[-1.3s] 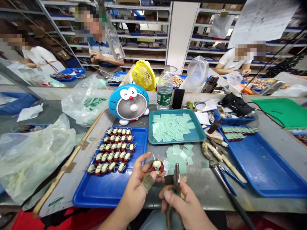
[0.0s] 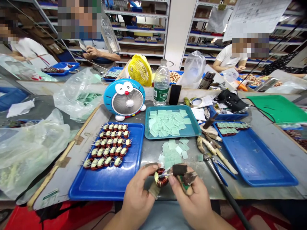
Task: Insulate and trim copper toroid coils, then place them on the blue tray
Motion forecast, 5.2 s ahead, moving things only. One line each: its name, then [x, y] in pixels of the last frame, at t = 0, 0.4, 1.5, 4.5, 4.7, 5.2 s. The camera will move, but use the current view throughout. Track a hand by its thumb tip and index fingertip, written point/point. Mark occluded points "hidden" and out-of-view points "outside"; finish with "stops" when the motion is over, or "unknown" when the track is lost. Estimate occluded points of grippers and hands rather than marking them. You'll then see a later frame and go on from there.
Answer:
copper toroid coil: [161, 177] [165, 174] [157, 161] [182, 147] [185, 143] [188, 151]
pliers with taped green handles: [186, 179] [195, 184] [226, 183] hidden [225, 184] [223, 172]
left hand: [157, 181]/[158, 168] [169, 189]/[162, 164] [154, 165]/[157, 151] [179, 148]/[178, 138] [180, 144]/[178, 133] [184, 146]/[185, 146]
right hand: [170, 178]/[168, 176] [175, 176]/[173, 173] [217, 185]/[217, 180] unknown

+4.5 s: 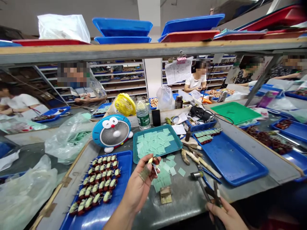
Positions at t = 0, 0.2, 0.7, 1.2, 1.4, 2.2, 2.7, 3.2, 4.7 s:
copper toroid coil: [154, 162] [157, 159] [160, 165] [173, 176] [174, 175] [162, 178] [158, 180] [152, 171] [285, 164]
pliers with taped green handles: hidden [210, 190] [192, 175] [189, 177] [189, 176] [183, 206] [184, 199] hidden [283, 178]
small hammer with black handle: hidden [204, 188] hidden hidden hidden [201, 193] [201, 193] [201, 193] hidden
left hand: [152, 163]/[153, 155] [154, 160]/[154, 152] [157, 161]/[161, 161] [170, 173]/[176, 181] [176, 186]/[170, 166] [169, 186]/[164, 170] [164, 188]/[162, 173] [148, 166]/[159, 169] [290, 172]/[285, 162]

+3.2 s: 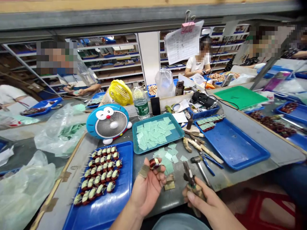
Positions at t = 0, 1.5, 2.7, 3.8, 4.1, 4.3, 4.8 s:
copper toroid coil: [154, 164] [302, 151] outside [298, 166] stops
pliers with taped green handles: hidden [294, 165] [284, 177] [285, 176] [288, 177] stops
left hand: [148, 158]/[161, 161] outside/[302, 149] outside [304, 175]/outside [302, 175]/[306, 166] stops

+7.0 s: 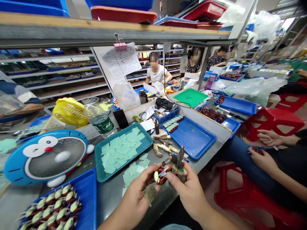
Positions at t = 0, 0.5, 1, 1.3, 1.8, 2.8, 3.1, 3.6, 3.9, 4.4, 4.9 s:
copper toroid coil: [160, 176] [142, 186] [136, 203] [137, 210] outside outside outside outside outside outside [121, 201]
pliers with taped green handles: [179, 167] [174, 175] [167, 204] [167, 209] outside outside outside outside outside outside [170, 197]
left hand: [159, 187]/[160, 167] [151, 194]/[148, 178] [140, 216]/[146, 198] [134, 227]/[149, 207] outside outside outside outside outside outside [117, 195]/[127, 192]
right hand: [169, 172]/[169, 163] [168, 190]/[165, 181] [174, 220]/[171, 217] [176, 226]/[173, 221] outside outside outside outside outside outside [166, 209]/[165, 200]

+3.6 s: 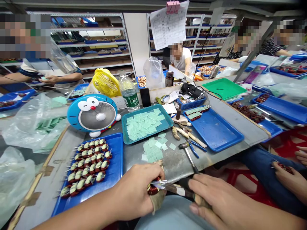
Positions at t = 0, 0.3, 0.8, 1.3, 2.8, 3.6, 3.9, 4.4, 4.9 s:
copper toroid coil: [153, 187] [153, 197] [152, 202] [148, 157] [167, 161] [175, 164] [175, 165] [184, 165] [183, 161]
pliers with taped green handles: [186, 193] [190, 203] [189, 214] [190, 168] [182, 159] [200, 161] [198, 162] [217, 192] [208, 186]
small hammer with black handle: [195, 168] [195, 168] [195, 168] [195, 168] [195, 168] [195, 168] [199, 164] [215, 184] [211, 177]
left hand: [160, 195]/[162, 189] [161, 200]/[162, 200] [168, 210]/[162, 206] [145, 152]/[152, 153] [171, 172]/[164, 150] [176, 165]/[174, 156] [186, 174]/[176, 157] [189, 169]/[185, 163] [189, 163]/[183, 161]
right hand: [196, 207]/[192, 200] [204, 212]/[199, 209] [195, 227]/[191, 220] [187, 174]/[183, 170] [175, 159]/[171, 153] [196, 169]/[198, 169] [197, 170]/[198, 170] [210, 192]/[209, 194] [207, 189]/[205, 189]

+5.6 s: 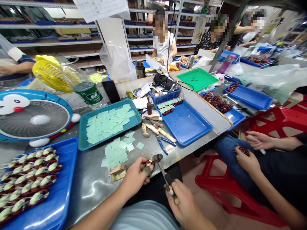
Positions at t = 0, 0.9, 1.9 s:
pliers with taped green handles: [170, 188] [178, 193] [169, 189]

